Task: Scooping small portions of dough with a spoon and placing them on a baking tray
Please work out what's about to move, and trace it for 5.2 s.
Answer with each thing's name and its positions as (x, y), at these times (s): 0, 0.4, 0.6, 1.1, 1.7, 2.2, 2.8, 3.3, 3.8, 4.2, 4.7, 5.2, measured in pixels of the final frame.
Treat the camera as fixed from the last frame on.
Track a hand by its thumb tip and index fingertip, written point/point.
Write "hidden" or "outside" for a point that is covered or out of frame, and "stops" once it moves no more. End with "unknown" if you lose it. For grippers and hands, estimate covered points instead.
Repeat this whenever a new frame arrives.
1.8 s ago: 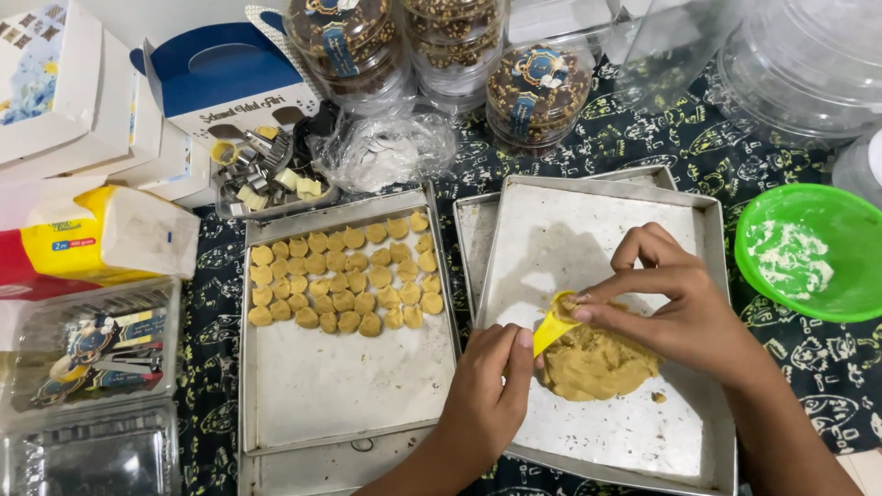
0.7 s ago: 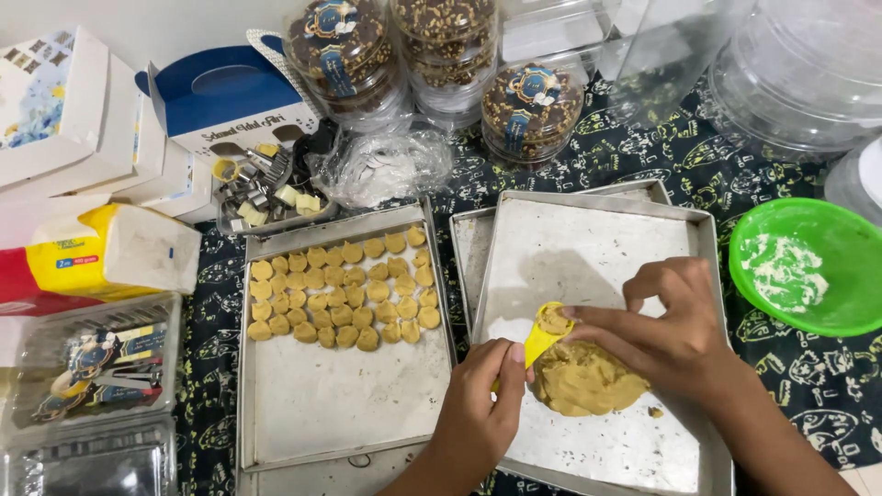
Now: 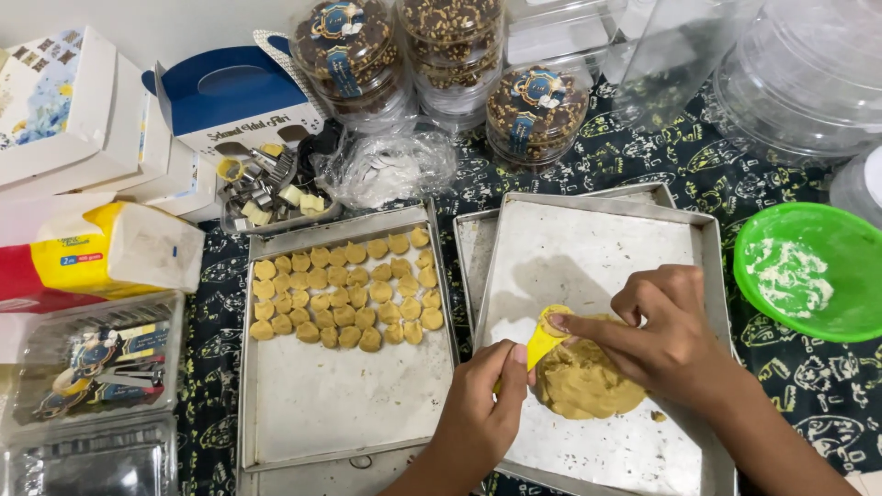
right hand: (592, 324)/(562, 319) (579, 329)/(568, 293) (580, 334)/(554, 310) (584, 340)/(553, 327) (587, 336)/(556, 323) (586, 341)/(555, 328) (582, 334)/(562, 308) (579, 332)/(564, 299) (582, 329)/(558, 308) (593, 338)/(568, 330) (586, 329)/(569, 317) (594, 336)/(558, 325)

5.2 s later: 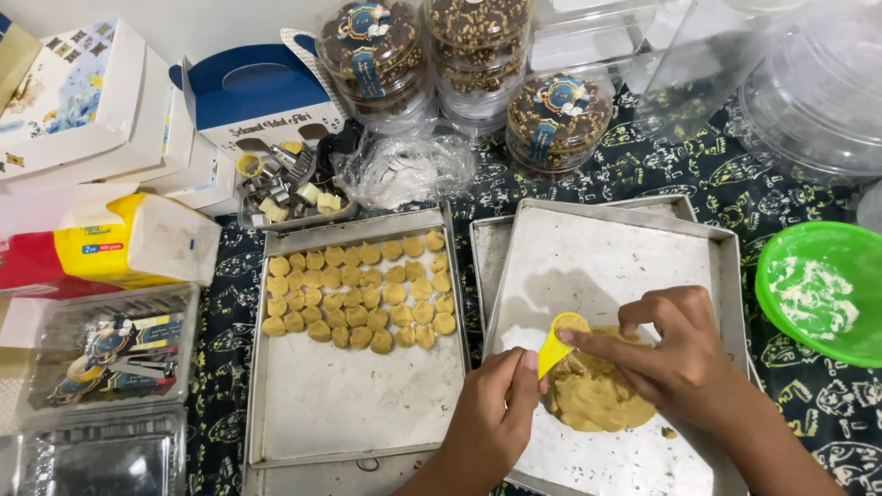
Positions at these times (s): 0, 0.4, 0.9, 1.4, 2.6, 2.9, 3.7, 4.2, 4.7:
yellow measuring spoon: (554, 349) (554, 345) (554, 348) (552, 346) (544, 333) (545, 333) (546, 340) stops
small dough portion: (569, 329) (571, 329) (570, 330) (568, 328) (557, 314) (557, 316) (555, 321) (564, 319) (567, 321)
right hand: (610, 349)/(575, 336) (594, 340)/(584, 310) (601, 337)/(580, 315) (601, 340)/(589, 319) (591, 365)/(583, 305) (584, 362)/(578, 308) (556, 353)/(563, 313) (607, 315)/(591, 291) (596, 334)/(577, 306)

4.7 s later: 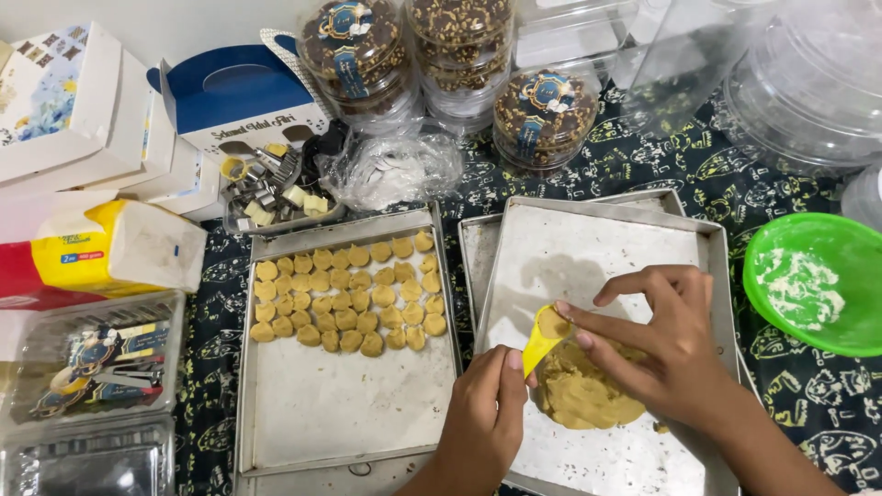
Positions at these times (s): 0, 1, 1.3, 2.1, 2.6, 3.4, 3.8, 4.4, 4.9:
yellow measuring spoon: (540, 340) (546, 347) (547, 350) (549, 345) (548, 354) (545, 351) (548, 350) (546, 357) (550, 361)
small dough portion: (554, 322) (562, 330) (565, 333) (563, 330) (566, 335) (561, 334) (562, 333) (565, 341) (573, 343)
right hand: (583, 334)/(564, 307) (579, 345)/(566, 317) (589, 339)/(565, 323) (585, 343)/(568, 324) (586, 344)/(581, 322) (581, 342)/(567, 320) (584, 346)/(568, 322) (572, 356)/(564, 323) (566, 370)/(563, 336)

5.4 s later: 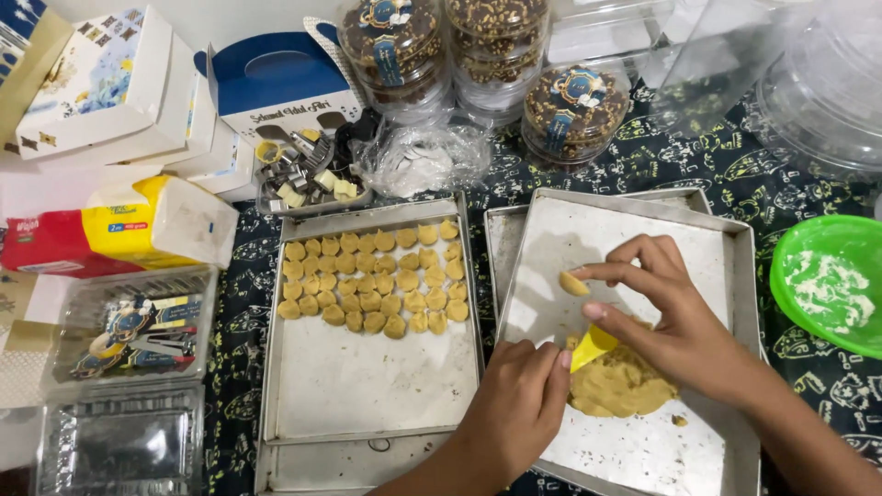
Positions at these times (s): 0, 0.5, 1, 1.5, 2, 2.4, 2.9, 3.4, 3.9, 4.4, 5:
yellow measuring spoon: (590, 347) (592, 349) (577, 372) (578, 367) (578, 362) (561, 327) (564, 328) stops
small dough portion: (573, 284) (372, 308) (307, 326) (308, 328) (310, 320) stops
left hand: (569, 358)/(559, 385) (567, 366)/(556, 386) (564, 372)/(570, 365) (563, 375)/(565, 375) (559, 364)/(557, 379) (537, 349)/(545, 373) stops
right hand: (589, 312)/(568, 276) (383, 311)/(375, 300) (345, 301)/(340, 314) (323, 298)/(331, 312) (304, 298)/(312, 294) (544, 224)/(533, 208) (629, 386)/(587, 337) (612, 372)/(583, 340) (603, 366)/(592, 351) (607, 367)/(602, 347) (612, 359)/(609, 341)

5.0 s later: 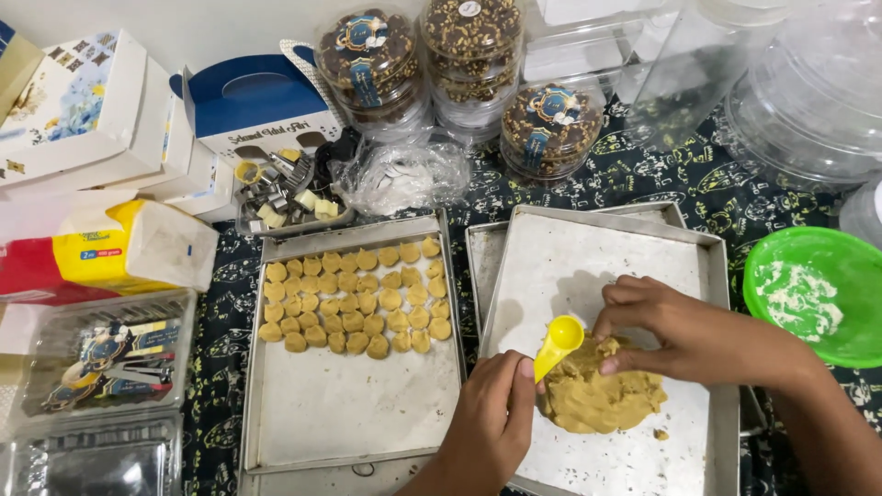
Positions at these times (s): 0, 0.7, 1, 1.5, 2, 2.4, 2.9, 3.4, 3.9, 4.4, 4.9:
small dough portion: (606, 347) (716, 246) (786, 265) (761, 290) (802, 250) (668, 317) (573, 333) (570, 334) (567, 337) (570, 338) (571, 331)
right hand: (599, 374)/(595, 355) (741, 248)/(714, 246) (808, 259)/(802, 261) (755, 288)/(763, 281) (824, 255)/(810, 246) (684, 318)/(661, 317) (587, 340)/(575, 326) (600, 353)/(567, 333) (590, 360)/(564, 332) (593, 355)/(569, 330) (574, 350)/(567, 301)

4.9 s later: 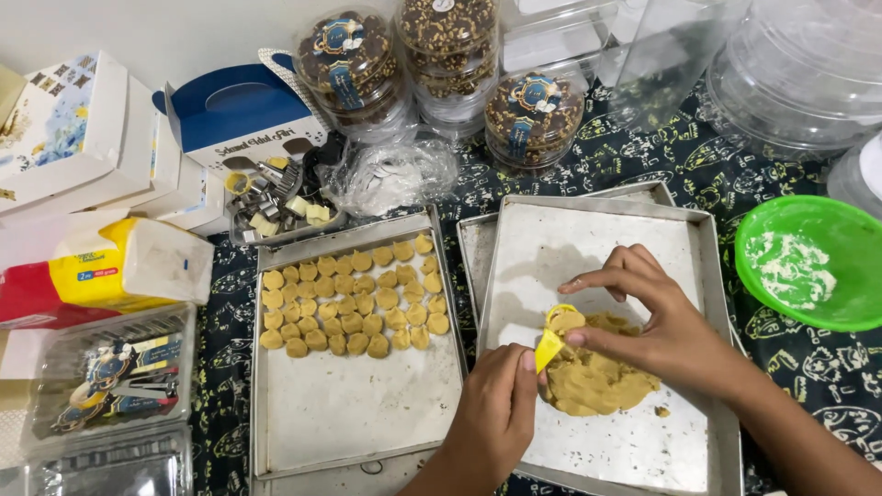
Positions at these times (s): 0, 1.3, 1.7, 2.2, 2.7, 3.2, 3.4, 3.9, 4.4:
yellow measuring spoon: (550, 343) (533, 331) (533, 332) (533, 333) (540, 337) (547, 342) (548, 343) (541, 338) (542, 335)
small dough portion: (564, 321) (539, 312) (540, 313) (541, 312) (549, 315) stops
left hand: (532, 361)/(543, 386) (513, 354)/(528, 379) (514, 355)/(528, 378) (511, 352)/(525, 378) (519, 354)/(531, 378) (523, 356)/(530, 381) (525, 356)/(533, 381) (519, 351)/(525, 384) (520, 351)/(531, 379)
right hand: (568, 340)/(559, 292) (557, 365)/(552, 304) (556, 354)/(548, 302) (561, 354)/(546, 312) (566, 338)/(557, 309) (555, 363)/(540, 313) (555, 364)/(543, 321) (558, 355)/(547, 320) (563, 354)/(557, 307)

